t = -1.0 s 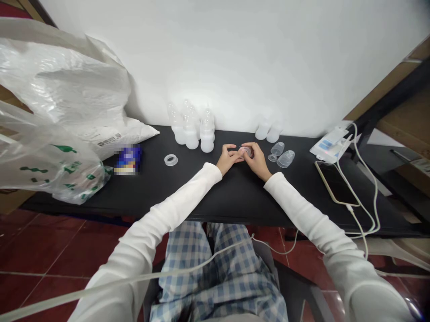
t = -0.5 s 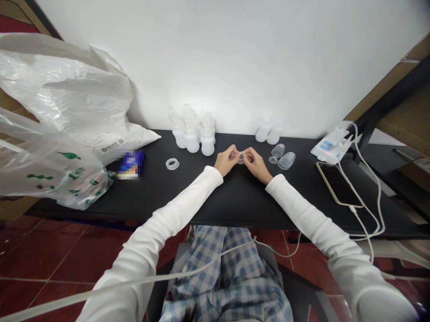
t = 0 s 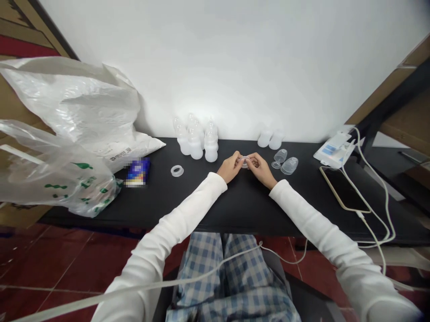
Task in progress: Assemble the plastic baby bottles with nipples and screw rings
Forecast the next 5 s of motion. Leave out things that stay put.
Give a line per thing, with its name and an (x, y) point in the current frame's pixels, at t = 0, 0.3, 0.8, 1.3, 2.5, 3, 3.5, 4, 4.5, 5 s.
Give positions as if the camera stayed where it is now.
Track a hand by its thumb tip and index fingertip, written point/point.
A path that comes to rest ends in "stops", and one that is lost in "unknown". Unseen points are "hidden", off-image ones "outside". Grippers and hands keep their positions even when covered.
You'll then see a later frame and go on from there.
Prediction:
clear screw ring with nipple: (245, 162) (246, 160) (248, 158) (254, 156) (251, 158) (252, 157) (256, 155) (253, 155) (252, 158) (250, 159)
frosted baby bottle with nipple: hidden hidden hidden hidden hidden (210, 122) (234, 152) (229, 152) (224, 151) (224, 151)
left hand: (244, 160)/(242, 162) (232, 131)/(228, 119) (229, 123)/(226, 120) (226, 129)/(227, 129) (208, 125)/(212, 120) (215, 108)/(219, 104) (234, 137)/(238, 129) (242, 145)/(242, 136) (252, 157)/(249, 154) (248, 160)/(249, 156)
right hand: (245, 160)/(246, 161) (247, 158)/(248, 159) (250, 156)/(250, 157) (256, 153)/(257, 155) (252, 155)/(254, 157) (253, 154)/(255, 157) (257, 151)/(259, 154) (256, 152)/(256, 154) (253, 154)/(256, 156) (246, 160)/(252, 157)

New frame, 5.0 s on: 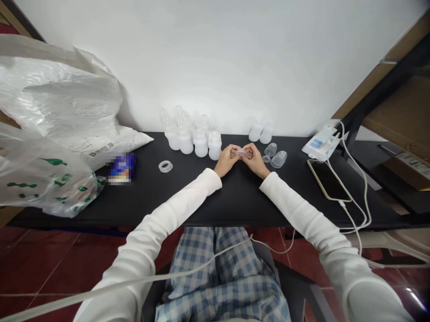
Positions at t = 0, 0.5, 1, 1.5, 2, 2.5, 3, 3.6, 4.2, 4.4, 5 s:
left hand: (239, 154)/(239, 150) (241, 151)/(240, 151) (240, 152)/(240, 150) (239, 157)/(237, 151) (239, 155)/(238, 149) (241, 155)/(239, 151) (242, 154)/(238, 152) (242, 151)/(236, 154) (240, 156)/(236, 151) (240, 155)/(236, 153) (241, 155)/(239, 141)
right hand: (237, 154)/(243, 151) (242, 149)/(244, 152) (241, 149)/(244, 150) (236, 154)/(241, 151) (238, 154)/(241, 150) (237, 154)/(243, 150) (236, 154)/(243, 151) (239, 150)/(242, 153) (236, 154)/(241, 151) (236, 153)/(242, 151) (247, 143)/(247, 144)

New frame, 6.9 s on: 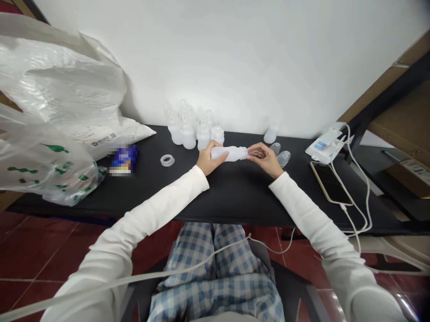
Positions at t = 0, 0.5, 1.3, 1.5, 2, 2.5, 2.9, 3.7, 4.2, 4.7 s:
clear screw ring with nipple: (245, 153) (247, 155) (249, 159) (250, 160) (242, 146) (242, 143) (243, 152) (248, 159) (248, 154) (257, 142)
frosted baby bottle body: (228, 154) (230, 155) (234, 158) (235, 159) (228, 148) (226, 146) (227, 154) (233, 159) (235, 157) (241, 144)
clear dome bottle cap: (284, 158) (284, 158) (284, 158) (284, 158) (281, 158) (272, 139) (250, 152) (254, 159) (253, 154) (265, 141)
left hand: (229, 154)/(221, 151) (230, 158)/(224, 150) (228, 160)/(230, 161) (231, 162)/(230, 164) (221, 153)/(226, 148) (226, 150)/(221, 142) (232, 161)/(224, 147) (234, 165)/(231, 153) (235, 163)/(234, 151) (227, 148)/(220, 133)
right hand: (246, 157)/(248, 151) (247, 155)/(243, 150) (249, 151)/(253, 165) (249, 149)/(257, 165) (275, 148)/(282, 150) (285, 131)/(278, 132) (254, 151)/(252, 146) (252, 144)/(249, 155) (256, 141)/(254, 153) (252, 141)/(266, 133)

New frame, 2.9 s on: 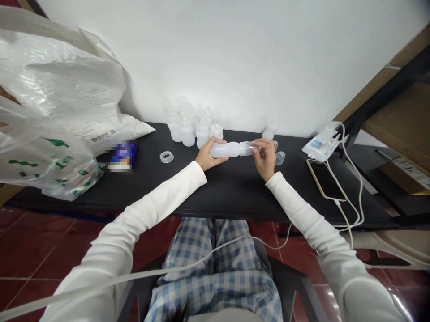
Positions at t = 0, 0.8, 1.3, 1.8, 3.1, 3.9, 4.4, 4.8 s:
clear screw ring with nipple: (242, 148) (247, 156) (247, 151) (255, 139) (220, 112) stops
frosted baby bottle with nipple: (216, 133) (216, 133) (216, 133) (214, 137) (225, 142) (228, 152) (230, 156) (228, 146)
frosted baby bottle body: (226, 150) (232, 156) (233, 154) (240, 141) (219, 122) stops
clear dome bottle cap: (248, 148) (252, 156) (251, 151) (263, 138) (220, 107) stops
clear dome bottle cap: (279, 158) (279, 158) (279, 158) (279, 158) (279, 159) (251, 151) (248, 152) (244, 140)
left hand: (231, 158)/(223, 145) (232, 162)/(230, 150) (233, 161)/(232, 149) (226, 145)/(219, 131) (229, 150)/(220, 142) (229, 159)/(232, 146) (236, 161)/(235, 152) (233, 152)/(230, 139)
right hand: (253, 148)/(250, 143) (250, 141)/(248, 153) (254, 139)/(252, 151) (251, 139)/(264, 131) (277, 161)/(284, 157) (249, 159)/(249, 149) (248, 147)/(248, 150) (243, 129)/(243, 140)

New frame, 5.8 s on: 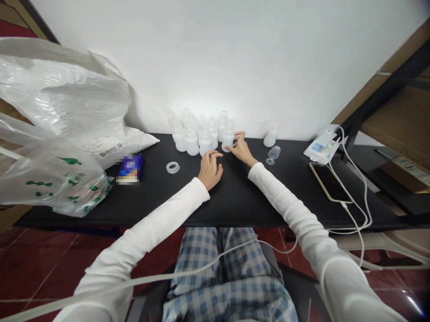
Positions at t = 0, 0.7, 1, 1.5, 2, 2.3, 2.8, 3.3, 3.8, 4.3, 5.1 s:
clear dome bottle cap: (230, 125) (224, 117) stops
clear screw ring: (173, 167) (215, 168) (243, 159) (236, 152) (237, 153) stops
clear silicone nipple: (270, 161) (269, 162) (269, 160) (240, 153) (238, 154) (239, 156) stops
left hand: (219, 165)/(220, 155) (216, 174)/(214, 166) (244, 159)/(241, 156) (234, 144)/(232, 150) (238, 148)/(234, 150) (239, 151)/(236, 151) (237, 154)/(233, 156) (238, 154)/(236, 155) (236, 156)/(235, 152) (238, 156)/(236, 153) (239, 153)/(235, 155)
right hand: (224, 147)/(233, 135) (267, 163)/(267, 161) (265, 162)/(265, 158) (240, 152)/(240, 148) (236, 151)/(239, 153) (236, 151)/(243, 155) (236, 152)/(238, 156) (237, 155)/(241, 155) (236, 156)/(238, 152) (237, 153)/(240, 152) (238, 152)/(241, 155)

